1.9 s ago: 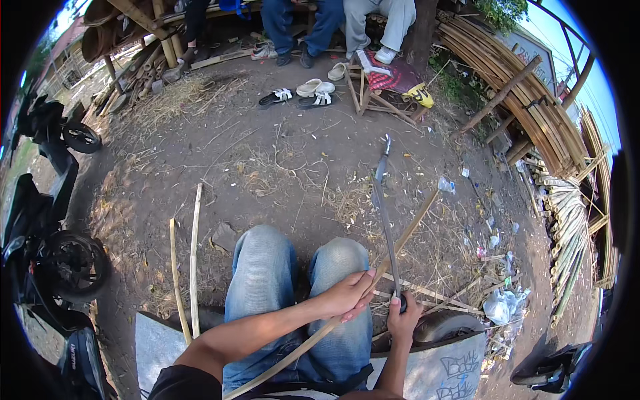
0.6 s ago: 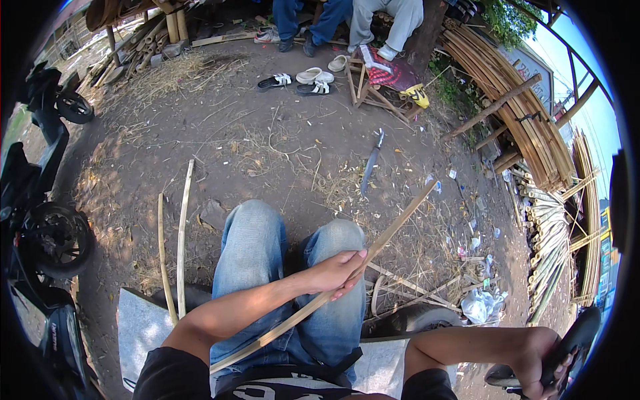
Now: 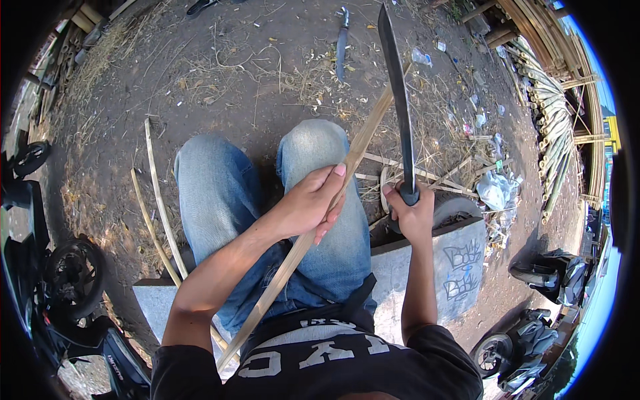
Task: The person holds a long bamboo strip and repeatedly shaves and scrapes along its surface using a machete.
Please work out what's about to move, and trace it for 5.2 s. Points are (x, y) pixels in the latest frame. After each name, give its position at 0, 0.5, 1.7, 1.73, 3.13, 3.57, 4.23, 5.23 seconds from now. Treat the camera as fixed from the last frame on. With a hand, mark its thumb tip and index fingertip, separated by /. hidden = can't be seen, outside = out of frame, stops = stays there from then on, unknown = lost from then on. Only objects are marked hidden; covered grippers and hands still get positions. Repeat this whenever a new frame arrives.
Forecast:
long flat bamboo strip: (317, 225) (336, 187) (335, 195) (336, 195) (334, 203) (346, 208) (341, 195) (334, 211)
machete with black handle: (403, 115) (358, 112) (327, 159) (327, 162) (363, 111) (399, 114) (329, 142) (412, 74)
left hand: (343, 162)/(344, 195) (344, 160)/(343, 192) (350, 165)/(344, 195) (351, 167)/(344, 196) (347, 164)/(352, 189) (352, 208)/(365, 184) (367, 175)/(364, 186) (362, 179)/(368, 196)
right hand: (386, 188)/(396, 196) (386, 192)/(409, 189) (389, 186)/(416, 183) (387, 190)/(414, 186) (390, 186)/(402, 190) (414, 187)/(417, 192) (381, 192)/(409, 187) (427, 134)/(446, 146)

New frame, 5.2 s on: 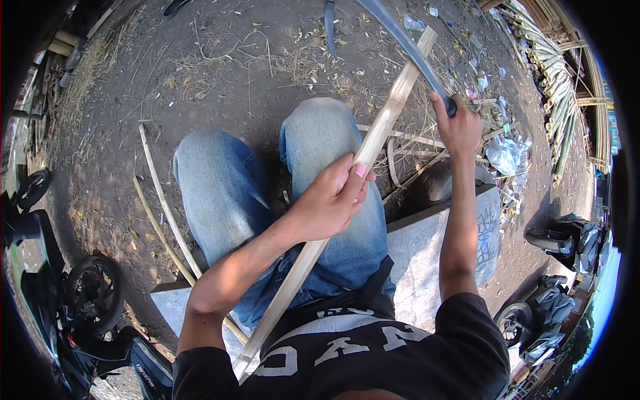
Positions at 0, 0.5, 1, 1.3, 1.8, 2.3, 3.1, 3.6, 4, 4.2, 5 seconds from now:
long flat bamboo strip: (338, 198) (345, 180) (341, 185) (332, 186) (344, 180) (335, 185) (340, 179) (336, 184) (337, 191) (338, 193) (338, 211)
machete with black handle: (405, 42) (326, 104) (329, 91) (458, 43) (315, 117) (334, 84) (341, 78) (324, 91) (337, 81) (342, 86) (357, 125)
left hand: (363, 161)/(372, 177) (367, 147)/(376, 163) (365, 151)/(372, 165) (359, 150)/(367, 164) (366, 154)/(372, 164) (358, 151)/(367, 164) (365, 150)/(370, 162) (360, 155)/(364, 163) (364, 152)/(363, 160) (365, 156)/(363, 163) (359, 189)/(359, 196)
right hand: (428, 104)/(449, 115) (385, 151)/(415, 146) (387, 132)/(414, 125) (463, 84)/(466, 109) (383, 163)/(411, 153) (383, 141)/(410, 138) (398, 130)/(420, 132) (383, 138)/(407, 135) (385, 136)/(411, 133) (390, 137)/(415, 131) (418, 145)/(438, 142)

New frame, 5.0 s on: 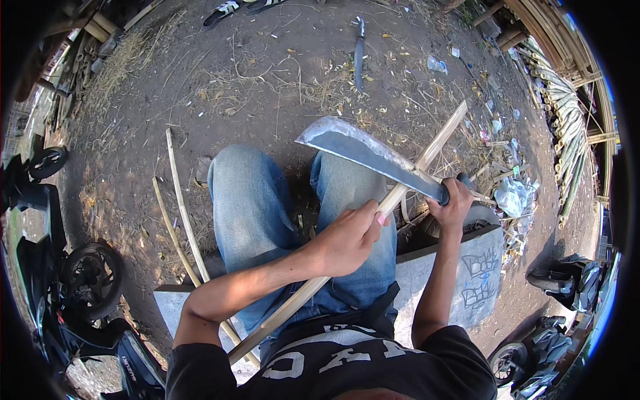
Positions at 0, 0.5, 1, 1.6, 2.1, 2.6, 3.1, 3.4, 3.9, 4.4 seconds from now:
long flat bamboo strip: (358, 235) (283, 200) (271, 120) (268, 127) (272, 136) (261, 145) (262, 140) (264, 136) (269, 146) (272, 149)
machete with black handle: (380, 160) (510, 138) outside (228, 81) (242, 92) (274, 32) (238, 97) (248, 69) (250, 81) (259, 90)
left hand: (379, 218)/(377, 224) (292, 170)/(307, 179) (291, 41)/(307, 58) (272, 78)/(281, 99) (274, 77)/(281, 105) (266, 84)/(277, 95) (266, 84)/(274, 104) (267, 79)/(276, 103) (270, 84)/(280, 97) (275, 83)/(285, 98)
right hand: (433, 184)/(451, 182) (499, 179)/(478, 192) (308, 15)/(328, 15) (308, 87)/(319, 77) (317, 82)/(326, 71) (336, 65)/(347, 59) (304, 96)/(314, 86) (315, 76)/(326, 67) (318, 86)/(329, 75) (325, 88)/(336, 78)

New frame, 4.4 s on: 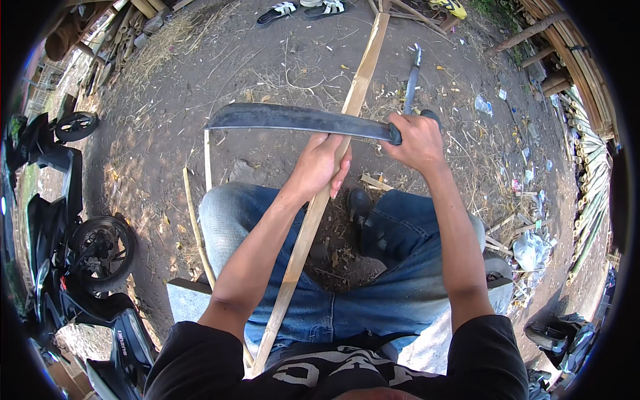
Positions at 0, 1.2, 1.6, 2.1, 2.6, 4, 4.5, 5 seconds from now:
long flat bamboo strip: (324, 193) (320, 197) (305, 191) (299, 197) (302, 197) (318, 199) (332, 203) (356, 209)
machete with black handle: (315, 120) (394, 37) (446, 60) (266, 182) (262, 186) (354, 48) (385, 69) (445, 64)
left hand: (338, 124)/(345, 141) (345, 134)/(348, 160) (324, 109)/(333, 130) (307, 102)/(324, 122) (310, 102)/(327, 120) (331, 119)/(344, 137) (337, 125)/(350, 141) (374, 178)/(380, 185)
right hand: (383, 133)/(396, 124) (430, 93)/(438, 92) (443, 98)/(449, 111) (340, 189)/(352, 175) (338, 189)/(348, 172) (395, 106)/(407, 107) (369, 116)/(379, 131) (418, 92)/(426, 104)

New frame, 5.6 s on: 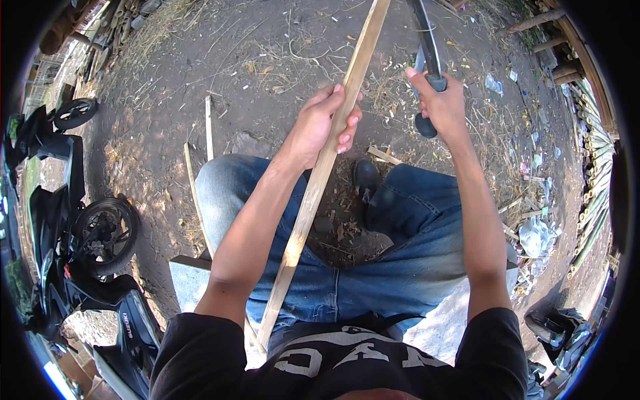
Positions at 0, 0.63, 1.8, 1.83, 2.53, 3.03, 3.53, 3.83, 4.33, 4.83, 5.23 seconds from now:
long flat bamboo strip: (322, 170) (325, 158) (328, 161) (331, 159) (349, 153) (333, 139) (323, 147) (323, 153) (339, 156) (335, 159) (343, 168)
machete with black handle: (428, 45) (290, 99) (387, 16) (392, 11) (413, 11) (484, 72) (303, 52) (292, 98) (362, 24) (306, 94) (379, 13)
left hand: (345, 88)/(361, 100) (336, 85)/(345, 116) (355, 98)/(366, 118) (355, 98)/(366, 119) (364, 111)/(376, 134) (347, 90)/(361, 111) (326, 88)/(342, 102) (334, 96)/(339, 106) (347, 98)/(360, 110) (349, 100)/(356, 113) (355, 107)/(363, 124)
right hand: (409, 69)/(417, 88) (369, 116)/(377, 107) (433, 67)/(443, 62) (436, 66)/(445, 61) (454, 69)/(462, 69) (469, 91)/(470, 98) (381, 112)/(391, 106) (375, 124)/(382, 112) (418, 89)/(426, 80) (386, 118)/(392, 107) (422, 80)/(429, 76)

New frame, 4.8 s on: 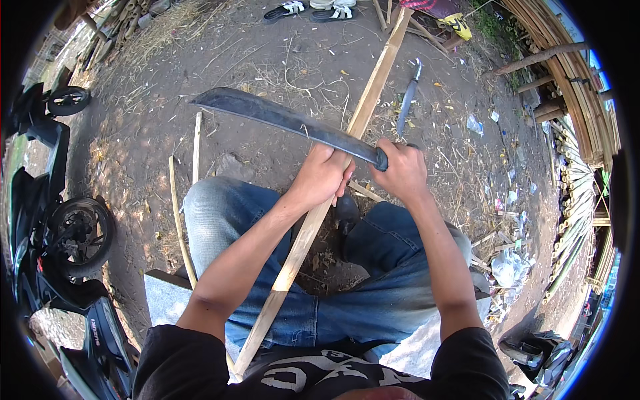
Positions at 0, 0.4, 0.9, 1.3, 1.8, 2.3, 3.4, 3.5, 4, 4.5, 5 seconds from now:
long flat bamboo strip: (327, 192) (335, 201) (329, 191) (331, 200) (337, 199) (338, 199) (291, 187) (284, 194) (279, 190) (305, 186) (311, 186)
machete with black handle: (305, 126) (383, 57) (323, 115) (389, 60) (413, 60) (448, 56) (390, 84) (292, 120) (283, 202) (326, 84) (299, 114)
left hand: (347, 139)/(351, 151) (353, 146)/(357, 162) (348, 138)/(351, 156) (354, 141)/(360, 161) (359, 146)/(361, 166) (365, 153)/(364, 172) (320, 103)/(320, 115) (315, 102)/(314, 110) (304, 98)/(304, 110) (327, 114)/(335, 130) (332, 123)/(335, 147)
right hand: (376, 158)/(383, 148) (412, 124)/(419, 121) (393, 147)/(400, 136) (422, 121)/(428, 120) (436, 119)/(442, 115) (454, 115)/(458, 116) (395, 146)/(404, 167) (340, 177)/(356, 181) (324, 214)/(333, 188) (364, 156)/(370, 160) (354, 157)/(377, 154)

